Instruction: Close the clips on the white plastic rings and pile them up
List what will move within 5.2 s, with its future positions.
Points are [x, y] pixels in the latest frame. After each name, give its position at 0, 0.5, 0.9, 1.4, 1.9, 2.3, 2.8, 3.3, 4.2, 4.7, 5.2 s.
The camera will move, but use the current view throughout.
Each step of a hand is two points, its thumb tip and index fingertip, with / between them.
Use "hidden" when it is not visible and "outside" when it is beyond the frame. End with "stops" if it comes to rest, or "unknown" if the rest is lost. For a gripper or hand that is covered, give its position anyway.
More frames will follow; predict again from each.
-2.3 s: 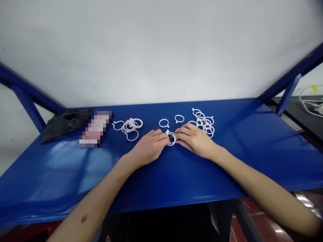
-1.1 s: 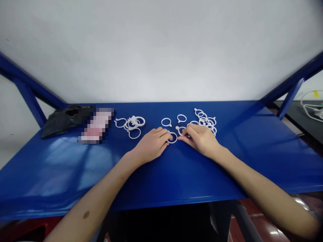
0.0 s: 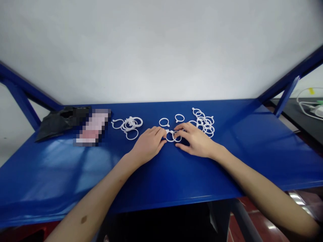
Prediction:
white plastic ring: [171, 136] [171, 136] [172, 138] [172, 137] [173, 138] [171, 138] [172, 139] [148, 126] stops
white plastic ring: [177, 136] [173, 135] [174, 138] [173, 136] [174, 137] [172, 137] [174, 137] [147, 124] [150, 120] stops
left hand: [164, 139]/[165, 139] [166, 140]/[166, 139] [167, 140]/[166, 139] [167, 142]/[167, 139] [167, 141]/[169, 141] [171, 143]/[168, 143] [170, 140]/[167, 143] [149, 129]/[147, 128] [148, 124]/[131, 110] [158, 133]/[157, 121] [151, 128]/[140, 106]
right hand: [176, 144]/[174, 139] [172, 143]/[173, 138] [172, 149]/[172, 141] [171, 146]/[174, 143] [175, 143]/[175, 144] [174, 143]/[176, 144] [175, 140]/[178, 144] [177, 137]/[172, 127] [192, 123]/[190, 119] [193, 131]/[191, 131] [189, 129]/[190, 130]

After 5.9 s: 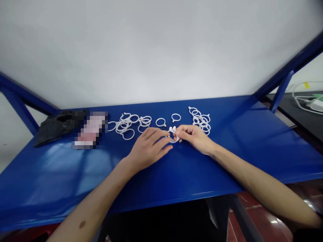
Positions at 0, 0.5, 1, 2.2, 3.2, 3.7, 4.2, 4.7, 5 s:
white plastic ring: [160, 122] [160, 122] [159, 127] [168, 138] [167, 139] hidden hidden hidden hidden
bunch of white plastic rings: [174, 134] [164, 130] [158, 128] [170, 139] [169, 139] [133, 122] hidden hidden hidden
left hand: [169, 143]/[171, 140] [164, 136]/[164, 136] [159, 133]/[159, 133] [168, 145]/[165, 147] [167, 142]/[164, 145] [141, 125]/[141, 125] [148, 127]/[144, 123] [154, 131]/[153, 128] [156, 133]/[154, 130]
right hand: [175, 132]/[175, 138] [172, 131]/[170, 128] [169, 137]/[165, 135] [178, 130]/[174, 126] [171, 141]/[173, 143] [193, 118]/[197, 115] [194, 124]/[198, 119] stops

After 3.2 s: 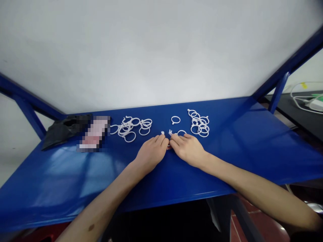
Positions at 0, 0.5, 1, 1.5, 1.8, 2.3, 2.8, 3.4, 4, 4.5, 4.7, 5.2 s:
bunch of white plastic rings: [169, 141] [135, 125] hidden hidden hidden hidden hidden hidden hidden hidden hidden hidden
white plastic ring: [182, 135] [182, 135] [182, 135] [182, 135] [182, 135] [184, 141] [180, 147] [177, 145] [180, 152] stops
white plastic ring: hidden hidden hidden hidden hidden [178, 131] [168, 139] [168, 142] [167, 141] [165, 140] [164, 140] [145, 130]
left hand: [167, 144]/[164, 147] [142, 128]/[141, 128] [148, 130]/[145, 126] [155, 133]/[153, 130] [156, 135]/[155, 132] [163, 140]/[165, 129] [165, 142]/[165, 141] [166, 146]/[164, 145] [166, 146]/[164, 144] [165, 145]/[164, 145] [165, 144]/[164, 145] [182, 155]/[179, 157]
right hand: [171, 142]/[173, 145] [192, 120]/[195, 117] [193, 126]/[197, 121] [194, 126]/[197, 121] [193, 124]/[197, 121] [179, 136]/[182, 136] [175, 143]/[174, 140] [175, 140]/[170, 137] [182, 132]/[180, 131] [185, 141]/[185, 142] [185, 141]/[184, 142] [190, 143]/[188, 144]

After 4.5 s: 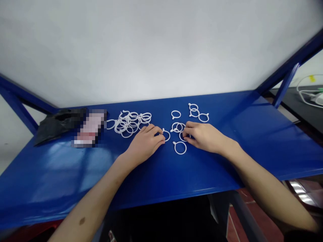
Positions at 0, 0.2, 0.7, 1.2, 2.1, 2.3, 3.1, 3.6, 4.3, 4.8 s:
white plastic ring: [180, 148] [180, 148] [180, 147] [178, 144] [171, 140] [171, 138] [169, 143] [168, 144] [170, 139] [170, 138]
white plastic ring: [165, 136] [164, 135] [144, 125] stops
white plastic ring: [177, 127] [177, 127] [177, 127] [173, 125] [174, 132] [172, 137] [170, 141] [170, 142] [172, 138] [172, 137]
left hand: [164, 140]/[163, 141] [165, 140]/[164, 140] [183, 151]/[180, 153] [179, 151]/[176, 151] [171, 146]/[164, 141] [169, 145]/[164, 140] [164, 137]/[170, 135] [162, 136]/[168, 133] [166, 141]/[166, 148] [171, 142]/[167, 147]
right hand: [185, 136]/[185, 138] [186, 137]/[185, 138] [191, 138]/[188, 140] [181, 128]/[178, 128] [175, 140]/[175, 139] [172, 145]/[173, 144] [172, 150]/[170, 148] [170, 151]/[172, 147] [172, 147]/[173, 146] [172, 141]/[174, 143]

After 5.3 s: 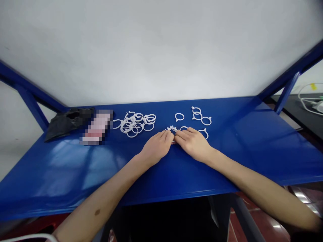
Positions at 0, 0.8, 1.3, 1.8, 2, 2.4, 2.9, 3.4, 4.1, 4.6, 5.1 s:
white plastic ring: [173, 135] [140, 120] hidden hidden hidden hidden hidden hidden hidden hidden hidden
white plastic ring: [174, 134] [142, 120] hidden hidden hidden hidden hidden hidden hidden hidden hidden
white plastic ring: [185, 130] [185, 130] [185, 130] [185, 130] [185, 130] [185, 130] [175, 138] [169, 139] [173, 136] [172, 138] [174, 139]
white plastic ring: [203, 134] [202, 133] [193, 133] [193, 133] [193, 133] [193, 133] [188, 132] [184, 131] [176, 134] [173, 138] [175, 138]
white plastic ring: [206, 121] [206, 121] [205, 119] [195, 121] [190, 124] [197, 120] stops
white plastic ring: [197, 110] [197, 110] [197, 110] [197, 113] [197, 115] [197, 117] [209, 124] stops
left hand: [172, 139]/[170, 143] [149, 125]/[149, 125] [152, 124]/[147, 127] [168, 136]/[166, 136] [170, 140]/[169, 139] [173, 143]/[172, 143] [171, 136]/[171, 131] [166, 135]/[165, 135] [174, 144]/[170, 144] [168, 143]/[166, 142] [167, 141]/[169, 137]
right hand: [176, 138]/[177, 141] [196, 138]/[201, 136] [197, 119]/[198, 119] [195, 118]/[195, 118] [192, 120]/[193, 121] [199, 116]/[198, 113] [179, 134]/[183, 136] [190, 132]/[192, 133] [177, 140]/[177, 139] [173, 147]/[172, 144] [177, 146]/[175, 144]

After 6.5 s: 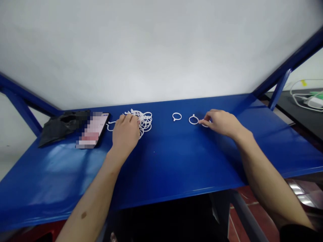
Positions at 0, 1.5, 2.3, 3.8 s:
white plastic ring: [177, 116] [180, 121] [172, 131] [131, 118]
white plastic ring: [194, 120] [182, 129] [174, 133] [133, 120]
white plastic ring: [206, 123] [182, 122] [174, 131] [133, 118]
left hand: [140, 122]/[140, 123] [168, 140]/[167, 138] [173, 143]/[173, 139] [133, 116]/[134, 113]
right hand: [199, 121]/[204, 122] [183, 127]/[183, 126] [177, 138]/[177, 141] [178, 131]/[174, 124]

